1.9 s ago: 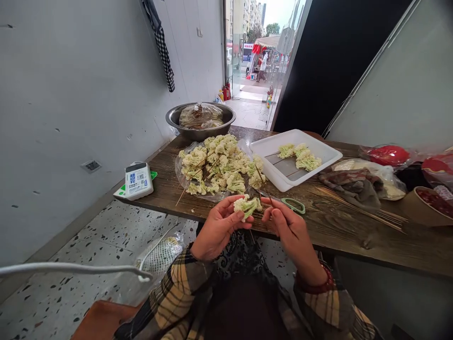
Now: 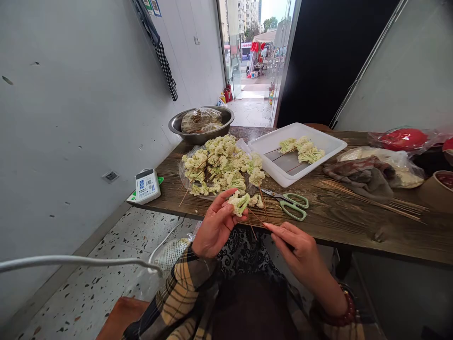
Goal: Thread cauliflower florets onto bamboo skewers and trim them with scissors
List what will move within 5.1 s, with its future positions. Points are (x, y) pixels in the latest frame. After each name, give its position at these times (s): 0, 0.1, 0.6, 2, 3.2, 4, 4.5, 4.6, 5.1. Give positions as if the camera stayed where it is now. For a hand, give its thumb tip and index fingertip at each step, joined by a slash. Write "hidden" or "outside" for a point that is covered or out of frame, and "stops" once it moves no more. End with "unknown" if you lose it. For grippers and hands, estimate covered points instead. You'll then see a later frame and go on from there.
cauliflower floret with green stem: (239, 203) (239, 203) (239, 203) (239, 205) (241, 214) (239, 217) (247, 215) (242, 217) (231, 229)
bamboo skewer: (272, 231) (271, 231) (271, 231) (271, 232) (265, 232) (259, 227) (260, 221) (255, 220) (242, 235)
left hand: (235, 205)/(237, 191) (236, 205)/(236, 189) (242, 211)/(240, 201) (241, 214)/(235, 203) (244, 228)/(239, 218) (245, 233)/(242, 224) (231, 220)/(235, 195) (233, 215)/(239, 196) (236, 222)/(236, 223)
right hand: (274, 237)/(262, 224) (274, 236)/(262, 223) (274, 236)/(262, 223) (276, 240)/(264, 225) (271, 238)/(262, 233) (266, 232)/(256, 227) (261, 226)/(253, 222) (257, 228)/(249, 224) (246, 238)/(239, 238)

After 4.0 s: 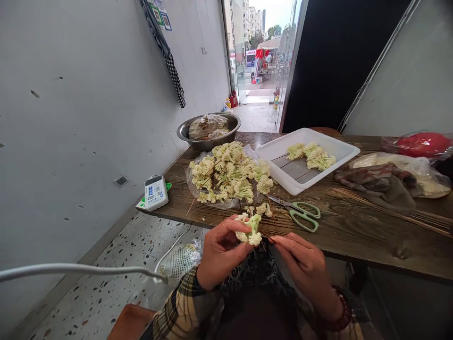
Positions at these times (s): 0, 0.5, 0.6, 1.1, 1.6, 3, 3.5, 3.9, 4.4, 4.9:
cauliflower floret with green stem: (249, 229) (257, 227) (252, 229) (241, 240) (252, 235) (283, 205) (279, 211) (269, 218) (261, 223) (259, 223)
bamboo skewer: (270, 240) (271, 233) (266, 232) (252, 247) (262, 239) (291, 210) (291, 219) (281, 225) (273, 228) (272, 229)
pale cauliflower floret: (264, 210) (264, 210) (264, 210) (264, 210) (264, 210) (256, 191) (253, 200) (249, 197) (246, 197) (246, 199)
left hand: (256, 246)/(253, 236) (242, 233)/(245, 205) (244, 228)/(249, 206) (246, 233)/(245, 234) (256, 227)/(256, 228) (257, 197)/(255, 186) (253, 195)/(253, 197) (249, 196)/(247, 195) (243, 199)/(240, 200) (244, 203)/(239, 200)
right hand: (278, 245)/(267, 240) (272, 238)/(263, 234) (268, 241)/(259, 236) (256, 250)/(249, 250) (265, 243)/(255, 242) (292, 215)/(286, 213) (288, 221)/(282, 219) (280, 228)/(274, 226) (272, 233)/(266, 230) (271, 232)/(265, 231)

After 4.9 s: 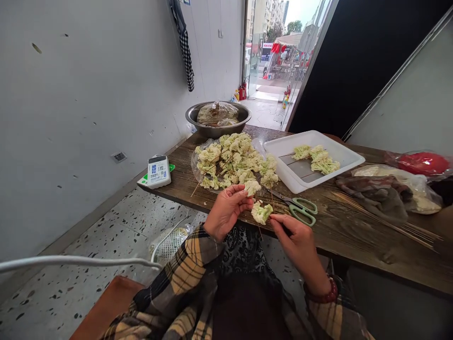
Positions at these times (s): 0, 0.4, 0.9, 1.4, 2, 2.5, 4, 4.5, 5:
cauliflower floret with green stem: (261, 212) (261, 216) (263, 216) (263, 218) (263, 218) (262, 220) (261, 224) stops
bamboo skewer: (273, 219) (273, 222) (275, 223) (276, 224) (275, 224) (274, 226) (273, 231) stops
pale cauliflower floret: (252, 188) (249, 186) (251, 187) (253, 190) (252, 192) (252, 195) (253, 201) stops
left hand: (250, 191)/(244, 188) (250, 190)/(240, 185) (252, 192)/(241, 186) (254, 194)/(244, 189) (253, 196)/(244, 192) (254, 198)/(246, 195) (253, 206)/(248, 204) (252, 208)/(250, 207) (252, 207)/(251, 207)
right hand: (273, 222)/(266, 220) (273, 224)/(266, 223) (275, 226)/(268, 223) (276, 227)/(269, 224) (276, 228)/(268, 225) (275, 229)/(266, 226) (274, 232)/(266, 230) stops

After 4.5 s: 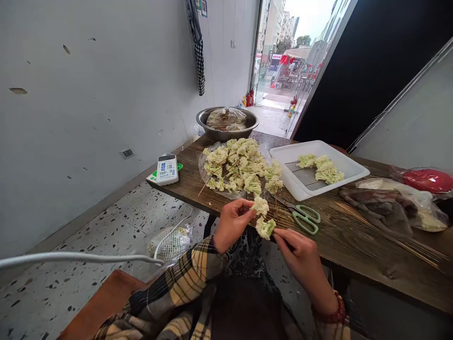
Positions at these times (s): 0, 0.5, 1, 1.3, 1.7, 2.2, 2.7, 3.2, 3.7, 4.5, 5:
cauliflower floret with green stem: (265, 228) (267, 228) (267, 229) (266, 230) (267, 232) (269, 233) (269, 235) (269, 234) (273, 230) stops
bamboo skewer: (277, 235) (279, 235) (279, 236) (279, 237) (279, 239) (281, 240) (281, 241) (281, 238) (284, 233) stops
pale cauliflower floret: (260, 206) (260, 206) (259, 206) (259, 207) (260, 209) (261, 210) (261, 212) (260, 212) (260, 211) (266, 213) (266, 212)
left hand: (258, 210)/(255, 209) (258, 209)/(256, 209) (260, 209)/(255, 213) (260, 209)/(255, 213) (260, 212)/(254, 216) (260, 211)/(254, 217) (262, 216)/(253, 222) (260, 216)/(255, 222) (261, 215)/(258, 224) (260, 213)/(261, 215) (261, 216)/(258, 220)
right hand: (277, 236)/(270, 235) (280, 237)/(272, 234) (280, 238)/(272, 235) (279, 239)/(270, 236) (281, 241)/(271, 237) (282, 242)/(273, 241) (283, 243)/(273, 239) (284, 241)/(275, 238) (287, 236)/(279, 233) stops

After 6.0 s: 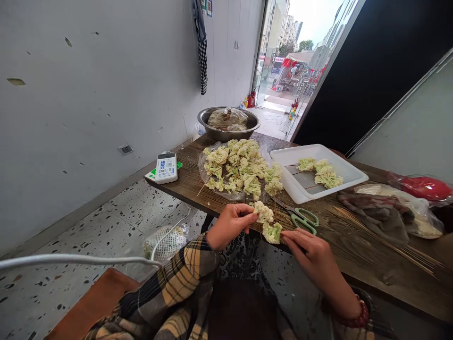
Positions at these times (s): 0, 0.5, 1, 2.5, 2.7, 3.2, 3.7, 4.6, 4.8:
cauliflower floret with green stem: (272, 232) (271, 216) (260, 216) (264, 223) (263, 220) (266, 217) (272, 215) stops
bamboo skewer: (283, 236) (281, 221) (270, 222) (272, 230) (272, 227) (275, 220) (282, 218) (284, 221) (283, 221)
pale cauliflower floret: (265, 213) (271, 196) (262, 197) (268, 210) (267, 208) (272, 205) (278, 204) stops
small cauliflower piece: (256, 207) (246, 199) hidden hidden hidden hidden (247, 200) (266, 196) (267, 197)
left hand: (261, 215)/(258, 221) (249, 207)/(251, 202) (259, 196)/(260, 199) (266, 206)/(260, 218) (265, 205)/(259, 218) (266, 202)/(264, 210) (248, 201)/(251, 189) (267, 194)/(272, 189) (267, 201)/(274, 185)
right hand: (286, 239)/(278, 238) (280, 224)/(273, 224) (269, 226)/(263, 224) (274, 232)/(269, 231) (274, 229)/(268, 229) (276, 223)/(270, 223) (281, 218)/(276, 221) (285, 221)/(278, 225) (284, 222)/(277, 226)

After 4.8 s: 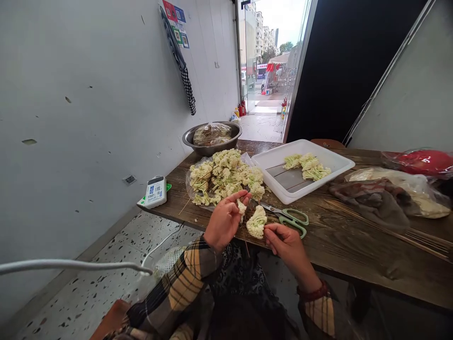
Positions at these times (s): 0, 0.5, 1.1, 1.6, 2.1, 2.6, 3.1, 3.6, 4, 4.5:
small cauliflower piece: (241, 207) (255, 206) (247, 200) (249, 202) (243, 198) (240, 200) (242, 199) (243, 201) (244, 202) (250, 206)
left hand: (242, 211)/(247, 193) (255, 204)/(253, 205) (247, 201)/(244, 200) (246, 203)/(244, 202) (242, 203)/(239, 201) (238, 201)/(235, 202) (241, 206)/(237, 205) (239, 208)/(238, 210) (239, 209)/(241, 212) (246, 213)/(248, 216)

